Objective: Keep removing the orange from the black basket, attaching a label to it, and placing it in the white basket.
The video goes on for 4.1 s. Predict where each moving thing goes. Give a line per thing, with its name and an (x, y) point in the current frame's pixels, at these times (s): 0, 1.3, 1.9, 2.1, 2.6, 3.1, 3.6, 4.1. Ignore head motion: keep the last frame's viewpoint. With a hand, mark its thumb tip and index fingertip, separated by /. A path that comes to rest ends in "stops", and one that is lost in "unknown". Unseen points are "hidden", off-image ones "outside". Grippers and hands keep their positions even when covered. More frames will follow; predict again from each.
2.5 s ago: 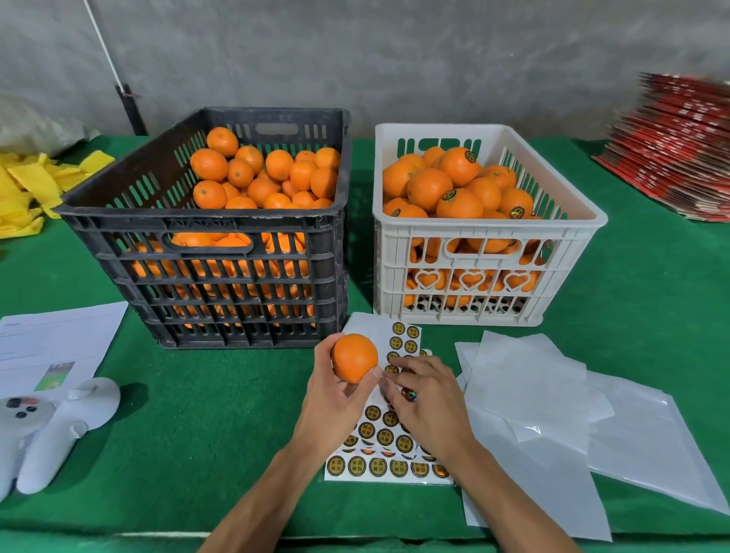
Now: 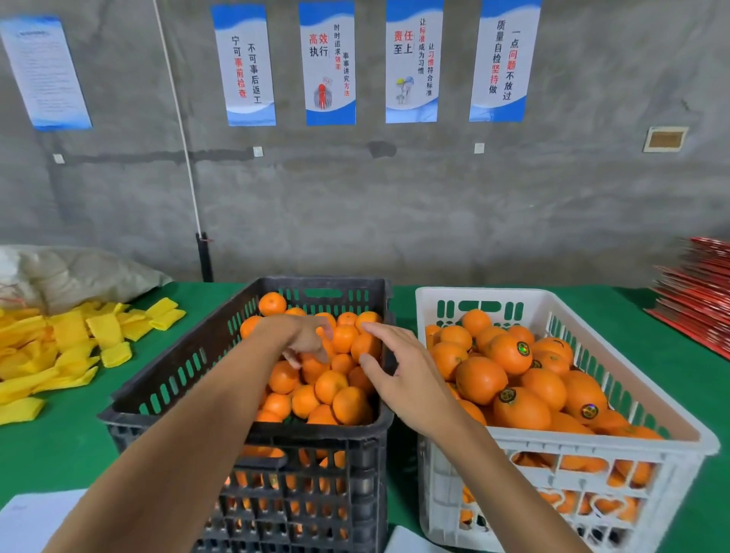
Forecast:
orange: hidden outside outside (419, 528) (492, 295) (468, 332) stops
orange: (252, 327) (252, 327) (252, 327) (252, 327) (252, 327) (270, 321) (290, 315) (416, 388)
sheet of round stickers: (413, 544) outside outside stops
left hand: (331, 355)/(337, 336) outside outside (438, 545)/(434, 517) (449, 305)/(441, 280) (276, 335)/(282, 303) (286, 325)/(298, 302) (425, 424)/(407, 346)
right hand: (363, 353)/(362, 319) outside outside/(457, 546) (459, 550)/(441, 511) (491, 312)/(513, 272) (342, 304)/(356, 279) (338, 308)/(353, 283) (421, 402)/(438, 347)

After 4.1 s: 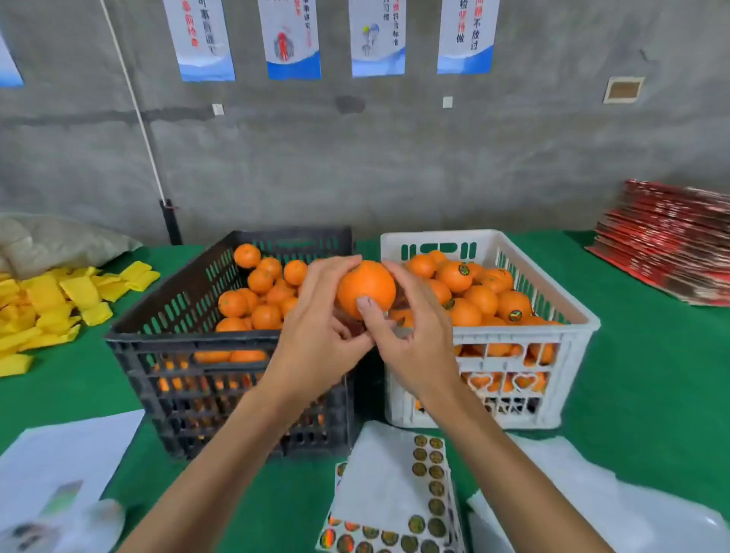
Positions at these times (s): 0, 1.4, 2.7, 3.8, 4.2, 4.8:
orange: (366, 290) (378, 460) (386, 466) (450, 253) (484, 259) (484, 259)
orange: (246, 255) (246, 255) (246, 255) (246, 255) (254, 259) (262, 254)
sheet of round stickers: (388, 485) (402, 523) (405, 526) hidden hidden hidden
round black and gold sticker: hidden hidden (428, 463) (469, 315) (484, 261) (484, 261)
left hand: (378, 324)/(360, 262) (396, 467)/(370, 444) (407, 476)/(378, 451) (323, 258)/(317, 257) (255, 271)/(252, 246) (262, 251)/(268, 244)
right hand: (370, 299)/(386, 264) (415, 507)/(416, 475) (428, 468)/(424, 473) (396, 247)/(396, 225) (302, 257)/(303, 232) (302, 246)/(303, 230)

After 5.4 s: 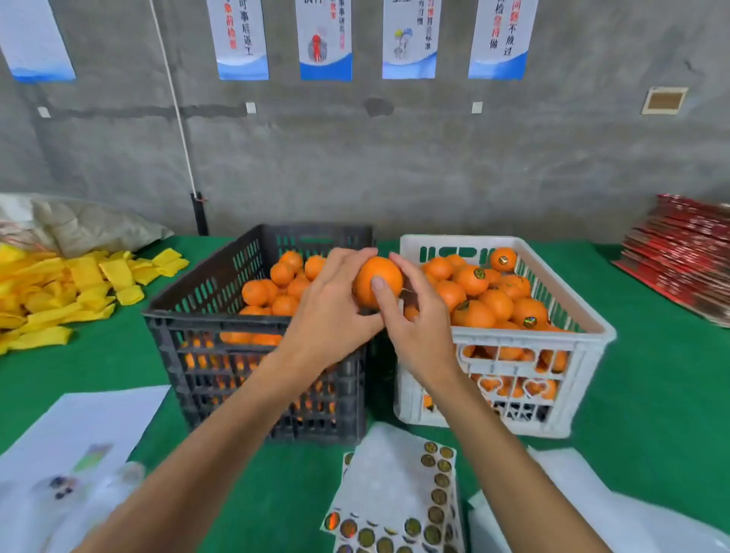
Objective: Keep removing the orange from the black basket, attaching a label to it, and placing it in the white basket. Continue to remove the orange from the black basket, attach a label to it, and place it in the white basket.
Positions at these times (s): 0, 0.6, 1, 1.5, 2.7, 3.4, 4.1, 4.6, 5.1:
orange: (378, 282) (397, 461) (398, 467) (396, 441) (412, 257) (412, 257) hidden hidden hidden
orange: hidden hidden hidden hidden (337, 329) (392, 307) (381, 440) (384, 447) (385, 446)
sheet of round stickers: (394, 485) (403, 509) (398, 509) (398, 502) (398, 502) (398, 502) (398, 502) (394, 501) (389, 502)
left hand: (387, 307)/(373, 254) (416, 466)/(397, 439) (415, 471)/(394, 443) (416, 455)/(390, 412) (342, 327)/(324, 335) (408, 332)/(388, 270) (404, 450)/(373, 416) (406, 458)/(379, 424) (406, 457)/(380, 422)
right hand: (377, 281)/(389, 256) (417, 473)/(425, 445) (424, 459)/(422, 459) (418, 428)/(406, 426) (369, 255)/(379, 234) (394, 300)/(398, 269) (421, 478)/(437, 449) (420, 463)/(426, 452) (419, 466)/(427, 452)

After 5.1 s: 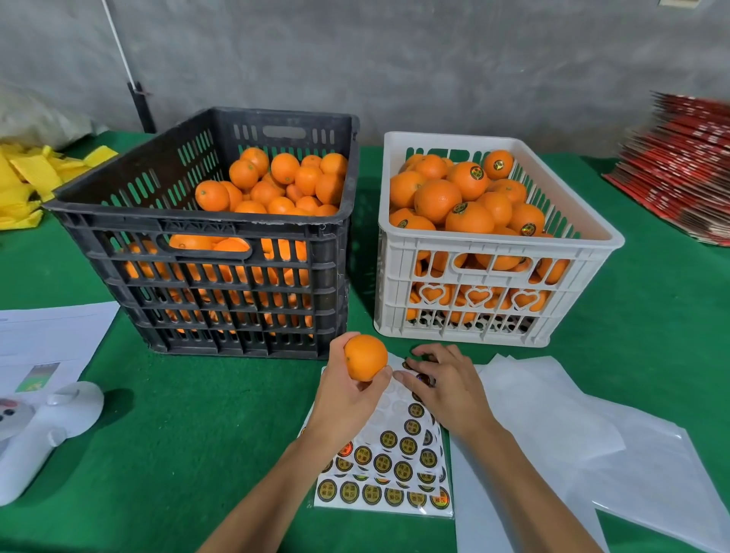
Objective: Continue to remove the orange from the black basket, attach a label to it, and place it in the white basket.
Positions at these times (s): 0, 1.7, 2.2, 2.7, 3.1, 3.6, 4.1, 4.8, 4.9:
orange: (365, 357) hidden (545, 223) stops
orange: hidden hidden hidden hidden hidden hidden hidden (399, 332) (384, 347)
sheet of round stickers: (376, 416) (383, 341) stops
left hand: (388, 367)/(361, 334) (449, 160)/(489, 108) (300, 262)/(291, 266) (304, 253)/(305, 251) (333, 167)/(350, 146) (320, 248)/(322, 233) (325, 208)/(323, 195) (414, 349)/(399, 311) (406, 356)/(385, 325)
right hand: (400, 375)/(408, 361) (507, 131)/(508, 112) (346, 160)/(336, 157) (359, 169)/(347, 172) (383, 172)/(383, 143) (391, 209)/(388, 189) (391, 208)/(388, 188) (422, 326)/(411, 314) (419, 358)/(419, 339)

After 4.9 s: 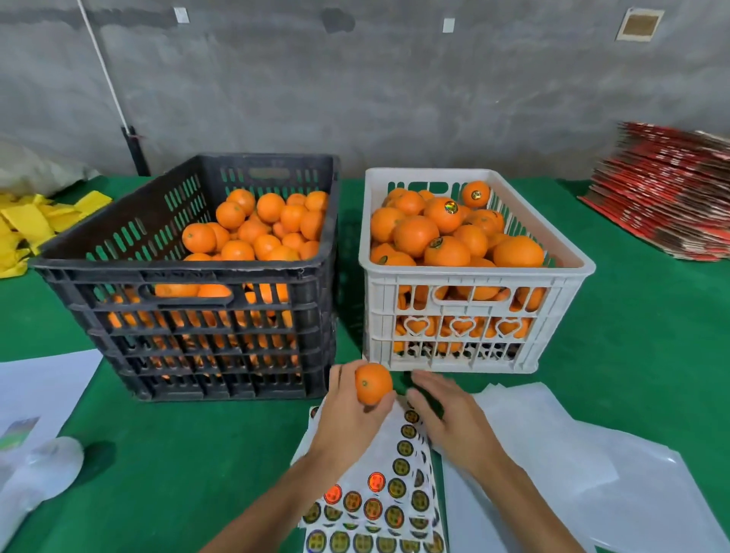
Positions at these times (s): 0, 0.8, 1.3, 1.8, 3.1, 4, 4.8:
orange: (372, 383) (369, 385) (376, 380) (496, 194) (486, 233) stops
round black and gold sticker: hidden hidden (386, 363) hidden (502, 219) stops
left hand: (394, 391)/(372, 360) (390, 391)/(366, 361) (386, 398)/(380, 358) (469, 212)/(495, 162) (221, 280)/(218, 273) (393, 386)/(367, 355) (391, 396)/(363, 358)
right hand: (407, 393)/(407, 373) (414, 399)/(408, 404) (390, 373)/(383, 363) (488, 197)/(516, 170) (363, 258)/(350, 247) (388, 424)/(391, 388) (409, 374)/(409, 372)

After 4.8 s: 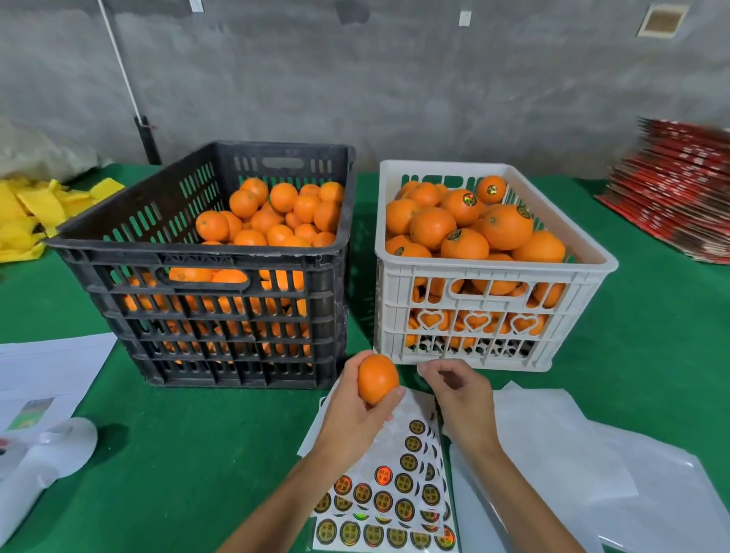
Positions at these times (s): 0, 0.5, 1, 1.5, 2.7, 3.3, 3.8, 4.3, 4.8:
orange: (378, 380) (422, 286) (457, 232) (495, 172) hidden hidden hidden hidden hidden
orange: hidden hidden hidden hidden (380, 394) (377, 392) (376, 391) (375, 389) (442, 244)
sheet of round stickers: (374, 450) (374, 450) (374, 450) (374, 450) (374, 450) (366, 455) (366, 459) (392, 461) (392, 461)
round black and gold sticker: hidden hidden hidden hidden hidden hidden (408, 437) (411, 372) hidden
left hand: (404, 387)/(375, 349) (424, 310)/(420, 247) (367, 160)/(369, 123) (175, 261)/(166, 250) (401, 408)/(382, 365) (397, 405)/(373, 362) (397, 404)/(371, 361) (399, 403)/(373, 357) (450, 264)/(438, 204)
right hand: (422, 366)/(422, 364) (403, 306)/(439, 263) (458, 178)/(487, 148) (344, 226)/(338, 209) (400, 446)/(407, 389) (399, 447)/(403, 415) (406, 431)/(401, 420) (411, 368)/(409, 367) (427, 253)/(455, 214)

